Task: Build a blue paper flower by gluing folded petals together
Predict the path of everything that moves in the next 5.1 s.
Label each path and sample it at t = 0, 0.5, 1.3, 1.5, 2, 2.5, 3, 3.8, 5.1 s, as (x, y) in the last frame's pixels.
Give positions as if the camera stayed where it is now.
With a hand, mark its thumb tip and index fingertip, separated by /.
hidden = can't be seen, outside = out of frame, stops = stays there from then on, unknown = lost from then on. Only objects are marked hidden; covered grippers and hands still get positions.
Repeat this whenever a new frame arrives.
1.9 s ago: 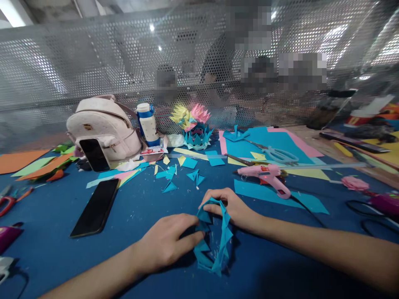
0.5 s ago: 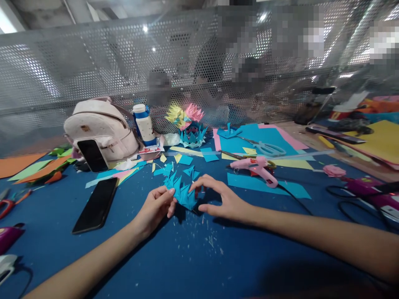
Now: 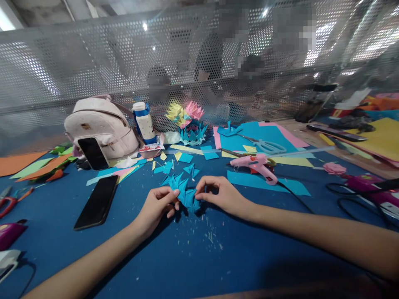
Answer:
blue folded paper petal ring: (185, 194) (185, 194) (185, 193) (185, 192) (187, 207) (187, 213) (185, 212) (198, 211) (213, 238)
left hand: (181, 190)/(176, 203) (182, 188)/(176, 202) (181, 189)/(172, 205) (181, 190)/(176, 205) (182, 215)/(189, 213) (181, 216)/(189, 218) (178, 216)/(189, 214) (179, 224)/(188, 218) (195, 241)/(198, 238)
right hand: (194, 196)/(197, 196) (196, 194)/(198, 196) (197, 192)/(199, 194) (196, 193)/(198, 192) (204, 204)/(197, 203) (202, 204)/(204, 204) (202, 208)/(201, 206) (205, 201)/(206, 206) (199, 215)/(199, 210)

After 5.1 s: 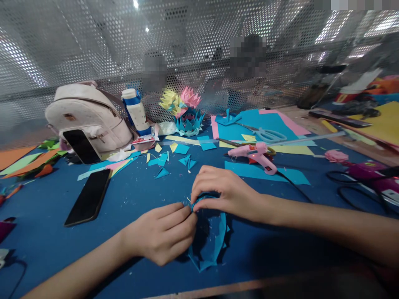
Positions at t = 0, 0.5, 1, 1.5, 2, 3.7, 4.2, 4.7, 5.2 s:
blue folded paper petal ring: (208, 233) (207, 232) (197, 214) (187, 196) (188, 200) (179, 217) (179, 217) (179, 217) (182, 223)
left hand: (188, 237)/(193, 232) (188, 234)/(192, 230) (176, 201)/(187, 190) (182, 210)/(178, 193) (175, 224)/(180, 193) unknown
right hand: (193, 209)/(194, 204) (193, 207)/(195, 204) (199, 194)/(197, 195) (194, 202)/(183, 172) (201, 208)/(201, 194) (255, 219)/(248, 221) (249, 215)/(241, 220) (280, 175)/(291, 175) (250, 161)/(253, 164)

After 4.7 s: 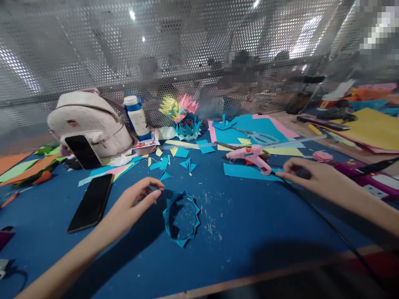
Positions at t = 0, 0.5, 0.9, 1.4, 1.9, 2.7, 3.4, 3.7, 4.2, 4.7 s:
blue folded paper petal ring: (182, 218) (187, 224) (183, 217) (192, 192) (186, 190) (176, 192) (170, 188) stops
pink hot glue gun: (250, 156) (249, 153) (255, 147) (234, 150) (224, 142) (218, 149) (206, 172) stops
left hand: (159, 193)/(163, 190) (183, 202)/(180, 196) (178, 194)/(178, 193) (182, 178)/(176, 176) (182, 183)/(174, 169) (175, 195)/(181, 196) (173, 192)/(173, 194) stops
right hand: (275, 174)/(284, 174) (247, 162)/(250, 165) (248, 158)/(242, 158) (224, 160)/(219, 163) (215, 153)/(213, 158) (222, 171)/(217, 176) (216, 191)/(218, 197) (215, 189)/(219, 196) (216, 189)/(223, 196) (216, 190)/(224, 195)

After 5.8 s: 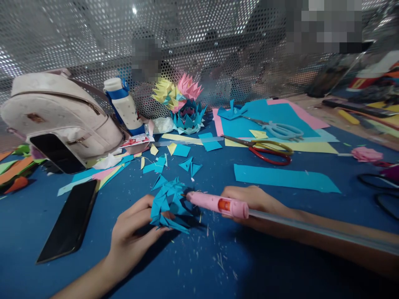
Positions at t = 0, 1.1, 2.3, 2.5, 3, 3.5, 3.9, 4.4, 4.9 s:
blue folded paper petal ring: (173, 206) (166, 202) (160, 193) stops
pink hot glue gun: (220, 205) (221, 185) (273, 156) stops
small folded blue paper petal: (195, 169) (195, 169) (195, 169) (195, 169) (191, 167) (196, 170) (197, 171) (197, 172) (199, 177)
left hand: (171, 225)/(173, 225) (164, 219)/(168, 218) (159, 210)/(159, 213) (158, 213)/(157, 217) (160, 212)/(156, 220) (160, 213)/(160, 216) stops
right hand: (225, 212)/(234, 213) (220, 195)/(227, 195) unknown

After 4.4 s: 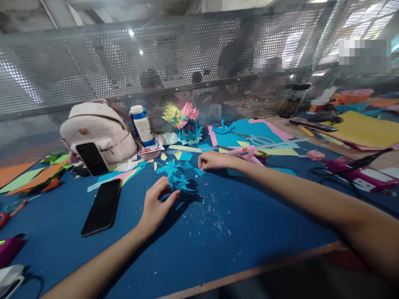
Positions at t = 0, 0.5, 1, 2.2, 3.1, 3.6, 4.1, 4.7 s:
blue folded paper petal ring: (178, 178) (178, 178) (181, 178) (187, 184) (189, 188) (187, 187) stops
small folded blue paper petal: (199, 172) (201, 174) (196, 171) (192, 178) (192, 182) (191, 195) (194, 187) hidden
left hand: (179, 189)/(177, 195) (179, 189)/(177, 194) (180, 189)/(181, 191) (186, 193)/(189, 195) (186, 191)/(187, 194) (181, 181)/(181, 183) (177, 177)/(178, 180) (189, 198)/(188, 192)
right hand: (203, 171)/(201, 170) (205, 171)/(202, 172) (200, 172)/(198, 173) (195, 184)/(197, 187) (196, 188)/(196, 188) (194, 194)/(198, 195) (194, 193)/(201, 191) (196, 190)/(198, 191)

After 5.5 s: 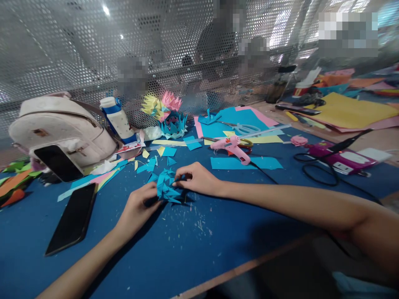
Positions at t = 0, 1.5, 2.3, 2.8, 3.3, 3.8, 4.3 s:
blue folded paper petal ring: (169, 187) (165, 186) (163, 184) stops
left hand: (166, 197)/(172, 196) (166, 198)/(170, 198) (162, 196)/(163, 196) (163, 195)/(163, 194) (164, 194)/(161, 194) (164, 194)/(161, 194) (164, 191)/(159, 192)
right hand: (174, 184)/(176, 185) (176, 184)/(173, 188) (173, 190)/(174, 190) (172, 192)/(174, 192) (172, 191)/(173, 192) (172, 190)/(172, 190) (171, 188)/(177, 189)

